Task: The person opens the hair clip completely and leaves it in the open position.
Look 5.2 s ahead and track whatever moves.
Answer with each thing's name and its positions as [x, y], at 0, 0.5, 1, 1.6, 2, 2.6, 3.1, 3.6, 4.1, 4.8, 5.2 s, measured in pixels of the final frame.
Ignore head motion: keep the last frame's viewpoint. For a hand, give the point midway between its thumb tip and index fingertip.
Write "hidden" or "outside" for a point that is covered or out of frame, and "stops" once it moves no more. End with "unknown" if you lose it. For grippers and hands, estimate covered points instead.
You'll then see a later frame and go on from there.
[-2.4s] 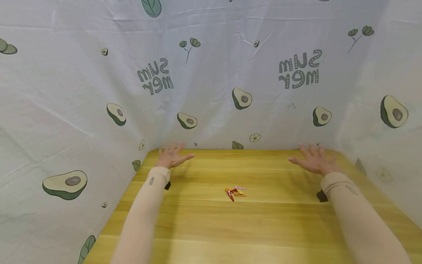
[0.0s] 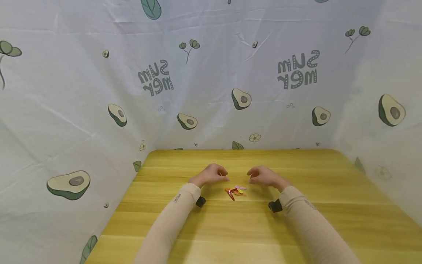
pink hair clip: [241, 187] [241, 187] [241, 187] [240, 187] [241, 187] [241, 185] [241, 183] [242, 183] [243, 182] [249, 182] [251, 183]
left hand: [236, 178] [242, 182] [243, 185] [243, 188] [244, 189] [244, 188] [244, 186] [245, 185] [248, 185] [253, 185] [256, 186]
right hand: [256, 180] [254, 185] [252, 188] [253, 190] [254, 190] [254, 189] [253, 187] [254, 186] [253, 183] [259, 186] [262, 185]

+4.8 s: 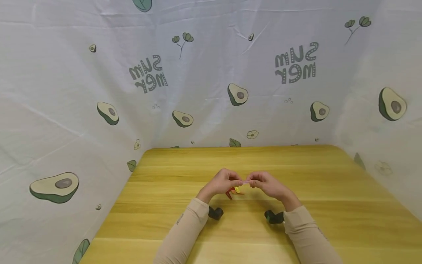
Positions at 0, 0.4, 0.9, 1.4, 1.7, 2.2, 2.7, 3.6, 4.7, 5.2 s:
pink hair clip: [246, 181] [248, 182] [251, 185] [255, 187] [255, 188] [256, 191] [257, 194] stops
left hand: [251, 184] [254, 185] [257, 187] [260, 190] [261, 191] [261, 194] [260, 197] [252, 191] [243, 184] [242, 187]
right hand: [257, 185] [260, 184] [262, 188] [265, 190] [265, 191] [267, 193] [269, 198] [267, 195] [249, 193] [249, 194]

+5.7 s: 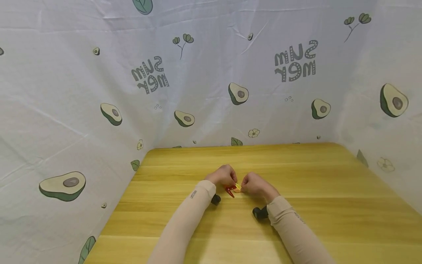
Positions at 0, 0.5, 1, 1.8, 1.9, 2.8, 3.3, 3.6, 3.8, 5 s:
yellow hair clip: [238, 186] [239, 185] [243, 181] [245, 183] [245, 183] [248, 185] [252, 189] [254, 191] [256, 193] [259, 203]
left hand: [243, 186] [244, 185] [247, 183] [250, 185] [250, 185] [252, 187] [257, 192] [259, 194] [261, 196] [262, 206]
right hand: [252, 192] [254, 190] [255, 184] [257, 184] [257, 184] [258, 187] [264, 190] [268, 194] [269, 195] [271, 204]

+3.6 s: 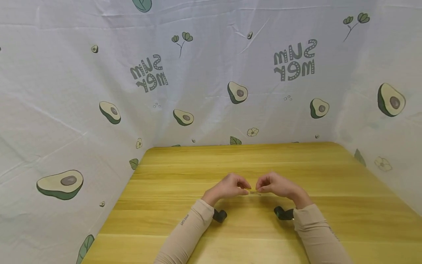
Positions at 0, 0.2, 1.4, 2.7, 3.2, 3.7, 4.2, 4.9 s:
yellow hair clip: [253, 190] [254, 192] [257, 201] stops
left hand: [258, 193] [260, 195] [261, 205] [249, 189] [244, 189] [241, 191] [242, 192] [244, 187]
right hand: [266, 193] [267, 194] [270, 203] [263, 192] [252, 187] stops

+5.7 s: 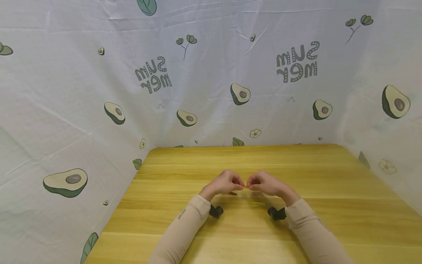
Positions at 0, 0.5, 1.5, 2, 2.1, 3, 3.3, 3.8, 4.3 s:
orange hair clip: [246, 187] [248, 190] [255, 194] [257, 199] [258, 201] [261, 211] [260, 212] [262, 213] [262, 216]
left hand: [252, 190] [254, 192] [260, 196] [264, 202] [264, 204] [265, 213] [264, 215] [266, 217] [265, 219]
right hand: [257, 190] [259, 193] [266, 198] [272, 204] [272, 206] [274, 214] [273, 216] [275, 218] [276, 220]

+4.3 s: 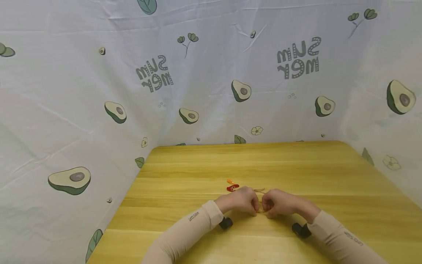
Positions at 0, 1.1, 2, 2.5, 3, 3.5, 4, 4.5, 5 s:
red hair clip: [231, 189] [231, 189] [231, 189] [230, 190] [231, 186] [237, 183] [239, 181] [241, 182] [245, 182]
left hand: [265, 215] [234, 188] [236, 191] [235, 192] [237, 189] [242, 186] [246, 185] [247, 186] [251, 185]
right hand: [275, 216] [248, 185] [247, 192] [247, 193] [247, 188] [250, 184] [250, 184] [253, 185] [256, 184]

